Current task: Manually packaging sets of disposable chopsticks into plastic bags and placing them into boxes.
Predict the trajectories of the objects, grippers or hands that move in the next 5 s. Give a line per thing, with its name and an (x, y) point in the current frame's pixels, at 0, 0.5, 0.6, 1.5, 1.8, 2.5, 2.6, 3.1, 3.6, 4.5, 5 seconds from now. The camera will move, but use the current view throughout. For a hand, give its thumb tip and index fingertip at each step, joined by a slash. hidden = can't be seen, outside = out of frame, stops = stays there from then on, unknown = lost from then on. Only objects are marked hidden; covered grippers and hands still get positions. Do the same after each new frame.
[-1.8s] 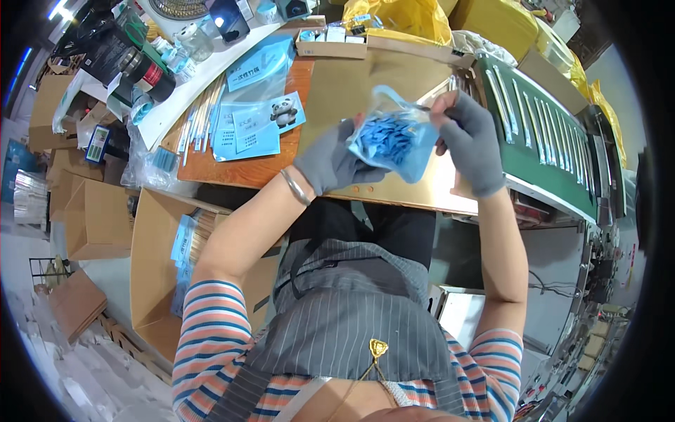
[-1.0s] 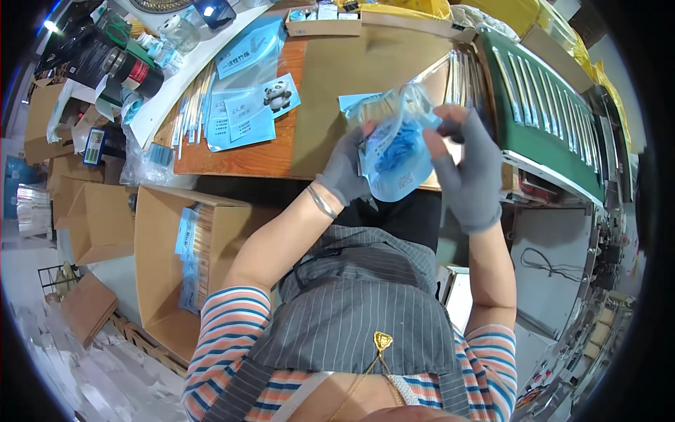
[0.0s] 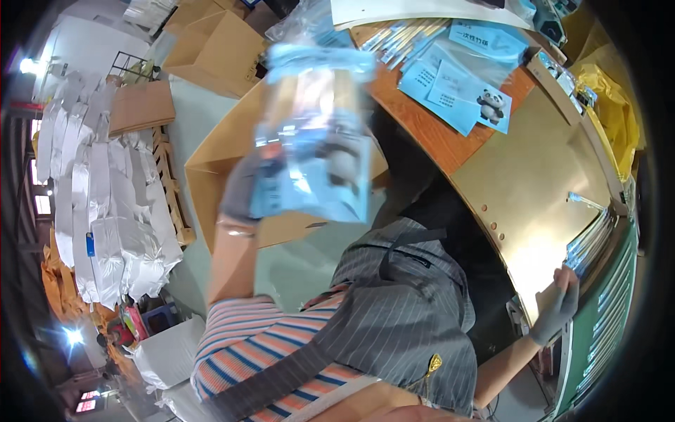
filled blue panda bag of chopsticks: (315, 135) (296, 125) (291, 118) hidden hidden hidden hidden hidden hidden (294, 167) (294, 167)
bundle of wrapped chopsticks: (591, 243) (591, 243) (591, 243) (564, 203) (566, 211) (563, 209) (563, 209) (563, 209) (563, 209) (562, 202) (602, 205)
left hand: (278, 149)/(296, 149) (313, 130)/(321, 131) (318, 133)/(320, 131) (565, 199)/(568, 181) (540, 170)/(540, 154) (489, 131)/(486, 114) (492, 134)/(487, 117) (539, 189)/(545, 167) (537, 198)/(545, 173) (567, 173)/(559, 189) (580, 228)/(592, 179)
right hand: (567, 278)/(564, 272) (520, 243)/(529, 240) (522, 244)/(537, 241) (568, 208)/(569, 205) (577, 219)/(582, 223) (537, 264)/(545, 268) (537, 264)/(545, 267) (540, 270)/(547, 272) unknown

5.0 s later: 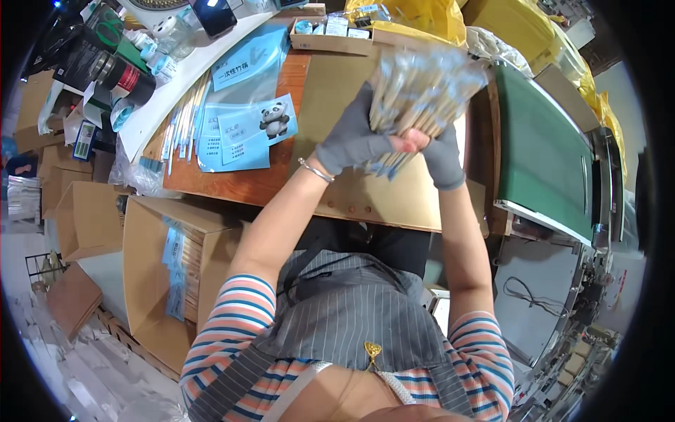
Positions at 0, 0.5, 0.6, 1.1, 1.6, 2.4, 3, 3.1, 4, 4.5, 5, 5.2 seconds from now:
blue panda-print plastic bag: (253, 93) (253, 93) (253, 93) (289, 113) (328, 146) (412, 228) (379, 177) (339, 219) (183, 294) stops
bundle of wrapped chopsticks: (417, 105) (373, 261) (375, 264) (369, 266) (375, 258) (414, 241) (361, 197) (320, 235) hidden hidden hidden hidden
bundle of wrapped chopsticks: hidden hidden hidden hidden hidden hidden hidden hidden (577, 178) (572, 171) (558, 156) (510, 137)
left hand: (413, 146)/(399, 87) (382, 225)/(396, 212) (350, 203)/(355, 196) (300, 160)/(295, 150) (363, 181)/(366, 167) (393, 211)/(394, 190) (309, 172)/(317, 163) (310, 177)/(329, 180) (143, 273)/(133, 269) (272, 169)/(274, 160) (309, 163)/(309, 157) (339, 151)/(336, 144)
right hand: (408, 131)/(409, 97) (376, 209)/(363, 195) (381, 207)/(371, 207) (376, 204)/(362, 199) (378, 204)/(362, 189) (439, 214)/(451, 206) (443, 130)/(438, 127) (372, 187)/(368, 182) (463, 142)/(467, 139) (552, 174)/(560, 170) (550, 157)/(550, 157) (502, 137)/(493, 133)

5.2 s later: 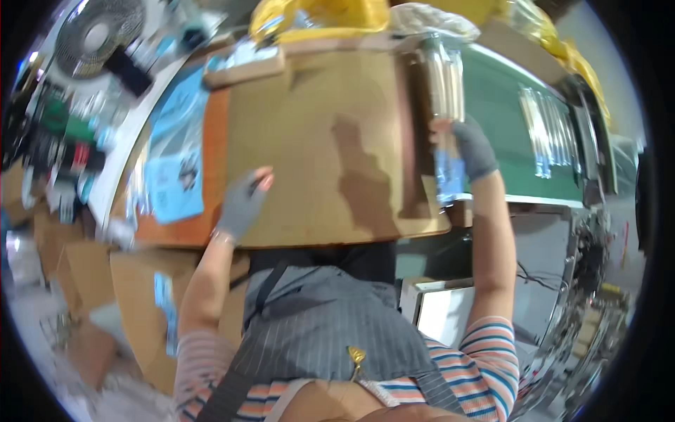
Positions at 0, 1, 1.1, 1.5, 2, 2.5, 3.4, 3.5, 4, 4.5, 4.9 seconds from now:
bundle of wrapped chopsticks: (447, 121) (327, 149) (328, 150) (329, 155) (278, 167) (283, 171) (284, 172) (282, 172) (242, 184) (240, 185) (248, 182)
left hand: (269, 180)/(268, 172) (261, 172)/(252, 160) (261, 171)/(252, 159) (260, 173)/(252, 162) (267, 174)/(255, 153) (256, 187)/(258, 170) (257, 186)/(258, 170) (256, 186)/(258, 170) (269, 194)/(267, 174) (267, 191)/(265, 172) (279, 195)/(280, 177)
right hand: (443, 122)/(434, 119) (327, 136)/(330, 139) (327, 136)/(330, 140) (329, 139)/(334, 141) (287, 152)/(292, 151) (313, 146)/(316, 148) (308, 149)/(322, 146) (305, 148)/(316, 147) (300, 150)/(307, 143) (342, 145)/(351, 135) (369, 104)/(397, 97)

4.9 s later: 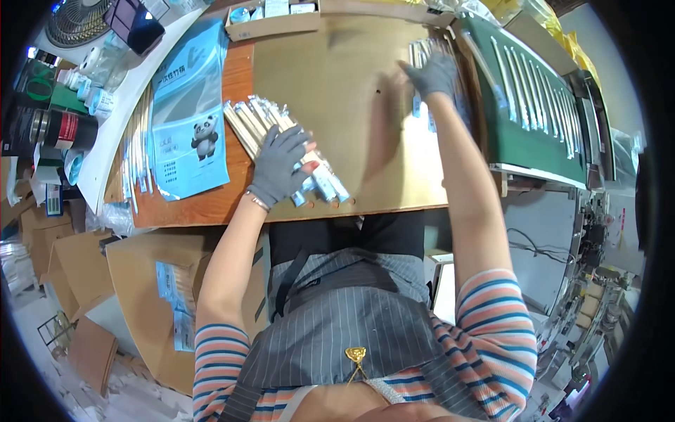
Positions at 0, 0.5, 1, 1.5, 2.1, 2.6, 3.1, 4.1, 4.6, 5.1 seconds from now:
bundle of wrapped chopsticks: (285, 148) (281, 148) (278, 150) (278, 151) (266, 150) (271, 149) (273, 145) (264, 149) stops
handful of wrapped chopsticks: (432, 84) (389, 103) (399, 112) (355, 114) (394, 106) (344, 112) (355, 112) (342, 117) stops
handful of wrapped chopsticks: hidden hidden (445, 85) (445, 85) (445, 85) (445, 85) (445, 85) (445, 85) (442, 80) (414, 87)
left hand: (310, 164)/(310, 145) (304, 146)/(298, 145) (301, 148)/(295, 148) (322, 157)/(315, 139) (304, 151)/(301, 143) (333, 144)/(333, 124) (322, 157)/(314, 134) (332, 151)/(326, 128) (320, 158)/(314, 135) unknown
right hand: (399, 71)/(425, 67) (385, 106)/(383, 106) (395, 118)/(388, 115) (349, 118)/(350, 118) (388, 112)/(387, 108) (342, 110)/(340, 109) (355, 114)/(365, 119) (346, 103)/(342, 107) (422, 75)/(438, 71) (411, 78)/(417, 78)

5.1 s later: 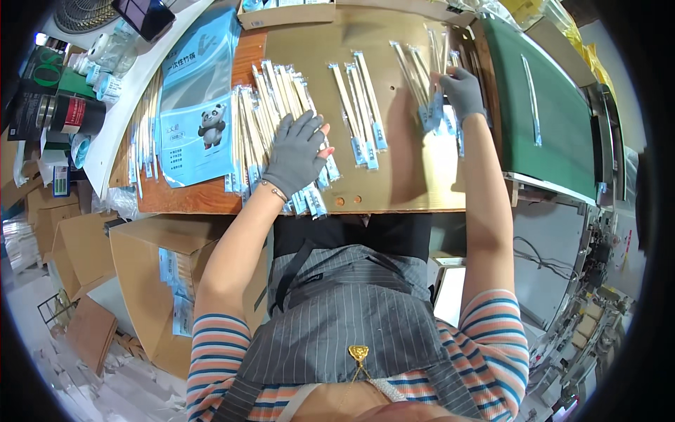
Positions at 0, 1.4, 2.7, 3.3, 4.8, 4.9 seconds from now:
handful of wrapped chopsticks: (435, 87) (438, 98) (420, 115) (429, 126) (417, 125) (413, 126)
right hand: (432, 77)/(438, 77) (431, 92)/(444, 88) (407, 98)/(407, 98) (425, 105)/(418, 105) (424, 105)/(427, 110) (414, 107)/(423, 114)

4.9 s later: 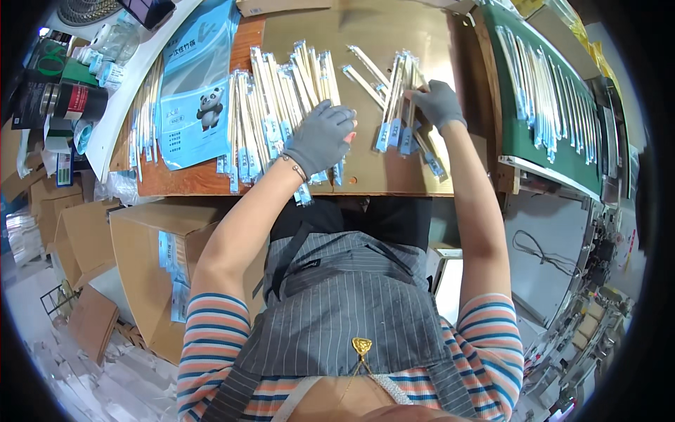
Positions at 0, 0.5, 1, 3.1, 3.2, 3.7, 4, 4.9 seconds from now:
bundle of wrapped chopsticks: (283, 118) (283, 118) (283, 118) (319, 109) (317, 110) (341, 81) (334, 179) (323, 244)
right hand: (413, 91)/(422, 99) (414, 90)/(415, 95) (395, 91)/(411, 106) (311, 83)/(324, 80) (310, 81)/(311, 82) (332, 116)/(348, 28) (311, 166)/(322, 73) (323, 178)/(316, 168)

